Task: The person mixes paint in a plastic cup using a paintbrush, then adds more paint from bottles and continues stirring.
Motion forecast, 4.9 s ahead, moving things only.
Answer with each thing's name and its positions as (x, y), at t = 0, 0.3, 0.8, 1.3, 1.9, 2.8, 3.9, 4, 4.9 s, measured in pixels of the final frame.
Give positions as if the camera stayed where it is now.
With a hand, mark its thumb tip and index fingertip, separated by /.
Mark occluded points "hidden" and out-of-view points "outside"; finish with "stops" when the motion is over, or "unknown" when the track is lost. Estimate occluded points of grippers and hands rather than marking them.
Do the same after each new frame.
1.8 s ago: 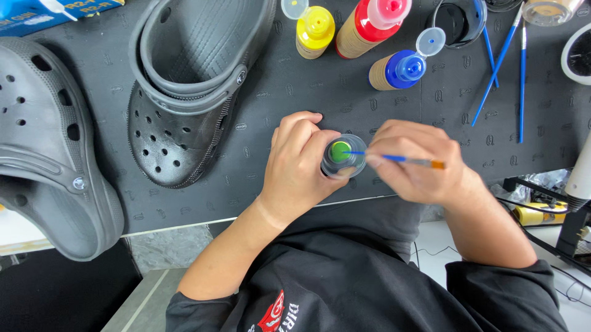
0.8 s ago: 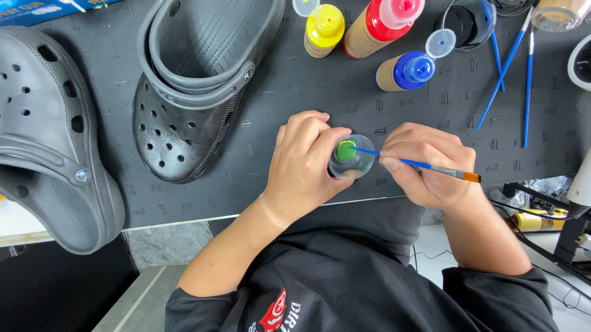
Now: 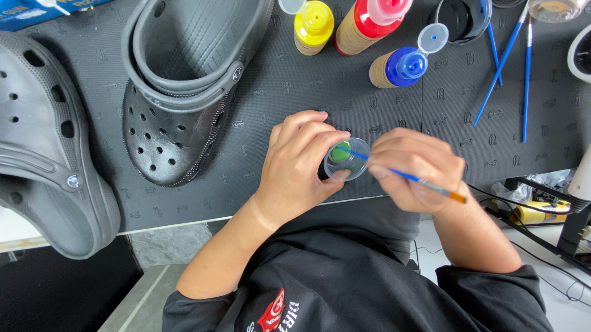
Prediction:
left hand: (341, 175)/(346, 137) (342, 174)/(345, 137) (342, 177)/(344, 138) (342, 179)/(343, 142) (342, 184)/(342, 151) (344, 182)/(344, 148) (340, 179)/(341, 143) stops
right hand: (370, 162)/(378, 160) (366, 167)/(374, 163) (367, 162)/(374, 160) (369, 161)/(375, 160) (373, 171)/(381, 173) (368, 166)/(376, 166) (365, 170)/(371, 165) (367, 164)/(376, 159) (365, 169)/(372, 165)

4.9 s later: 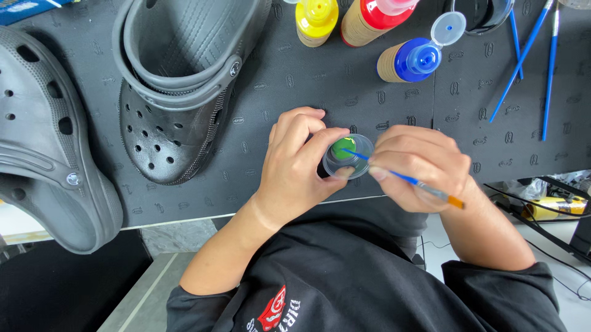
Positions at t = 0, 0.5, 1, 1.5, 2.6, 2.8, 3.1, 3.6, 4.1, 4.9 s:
clear plastic cup with green paint: (349, 155) (349, 156) (349, 156) (348, 156) (341, 193) stops
blue paintbrush with orange bristles: (404, 177) (406, 174) (414, 171) (406, 175) (416, 243) (415, 248) (417, 253) (417, 252) (410, 251) (410, 250)
left hand: (345, 171)/(345, 134) (344, 171)/(344, 134) (343, 170)/(343, 134) (343, 170)/(342, 135) (363, 197)/(337, 169) stops
right hand: (369, 161)/(377, 157) (370, 161)/(378, 157) (377, 153)/(384, 152) (372, 160)/(378, 157) (379, 217)/(387, 212) (376, 224)/(385, 219) (373, 230)/(388, 223) (370, 221)/(384, 216) (371, 228)/(378, 216) (371, 223)/(379, 215)

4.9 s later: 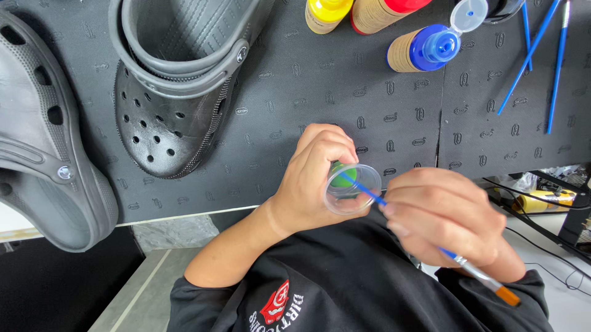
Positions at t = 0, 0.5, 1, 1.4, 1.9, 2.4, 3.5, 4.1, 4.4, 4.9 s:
blue paintbrush with orange bristles: (430, 240) (438, 236) (446, 224) (436, 217) (435, 230) (434, 234) stops
left hand: (372, 191)/(350, 159) (379, 197)/(353, 162) (383, 212)/(351, 164) (381, 206)/(351, 162) (379, 201)/(355, 165) (382, 204)/(355, 167) (381, 202)/(356, 163) (381, 205)/(357, 165) (377, 200)/(355, 162) (379, 198)/(354, 162)

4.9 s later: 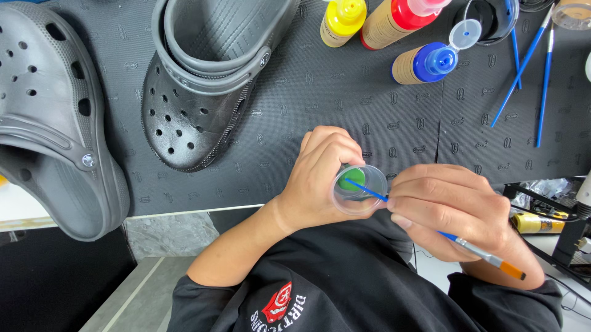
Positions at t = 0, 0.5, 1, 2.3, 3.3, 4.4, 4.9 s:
clear plastic cup with green paint: (358, 187) (359, 190) (361, 187) (370, 153) stops
blue paintbrush with orange bristles: (435, 229) (441, 226) (438, 223) (434, 167) (434, 168) (424, 163) (428, 157)
left hand: (381, 200)/(360, 163) (381, 205)/(359, 166) (383, 203)/(360, 164) (363, 173)/(364, 130) (361, 175)/(366, 136) (357, 171)/(366, 128) (357, 173)/(366, 129)
right hand: (391, 215)/(398, 202) (392, 204)/(400, 195) (394, 204)/(402, 195) (400, 156)/(408, 157) (405, 163)/(431, 169) (396, 159)/(403, 159) (401, 155)/(405, 151)

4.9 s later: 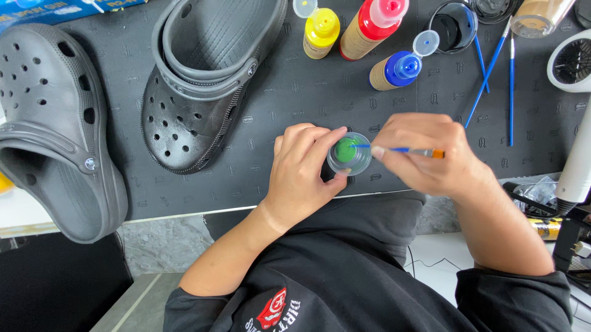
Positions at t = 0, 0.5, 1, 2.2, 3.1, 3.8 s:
blue paintbrush with orange bristles: (398, 149) (401, 146) (421, 148) (416, 162) (398, 183) (395, 177)
left hand: (341, 173)/(344, 130) (343, 172)/(339, 127) (340, 172)/(339, 130) (338, 171)/(342, 136) (339, 172)/(335, 140) (337, 170)/(330, 136)
right hand: (376, 150)/(377, 146) (376, 148)/(381, 145) (391, 146)/(398, 145) (378, 152)/(390, 148) (368, 172)/(375, 166) (363, 166)/(372, 162)

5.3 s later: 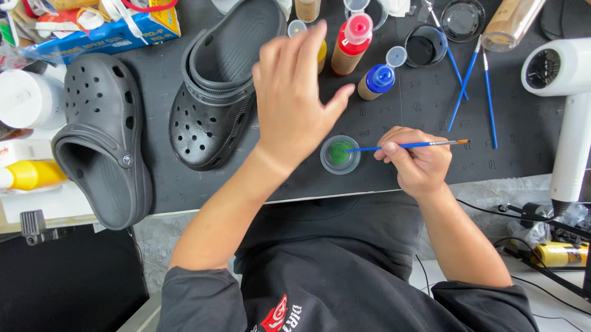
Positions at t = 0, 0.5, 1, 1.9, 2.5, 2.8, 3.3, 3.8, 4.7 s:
blue paintbrush with orange bristles: (408, 146) (412, 139) (420, 130) (416, 131) (416, 131) (414, 132) (408, 137) (402, 143) (391, 148)
red paint bottle: (351, 44) (347, 25) (300, 136) (290, 125) (291, 124) (301, 134) (322, 63) (355, 21) (355, 45)
left hand: (348, 94)/(321, 29) (357, 50)/(336, 15) (290, 140)/(299, 117) (304, 135)/(319, 129) (300, 135)/(320, 119) (308, 144)/(310, 119) (340, 83)/(314, 40) (368, 42)/(349, 5) (341, 176)/(332, 114)
right hand: (387, 140)/(386, 145) (393, 133)/(393, 139) (400, 126)/(397, 131) (390, 125)/(390, 130) (391, 126)/(391, 130) (390, 126)/(390, 131) (382, 130)/(384, 136) (376, 140)/(382, 144) (364, 142)/(372, 143)

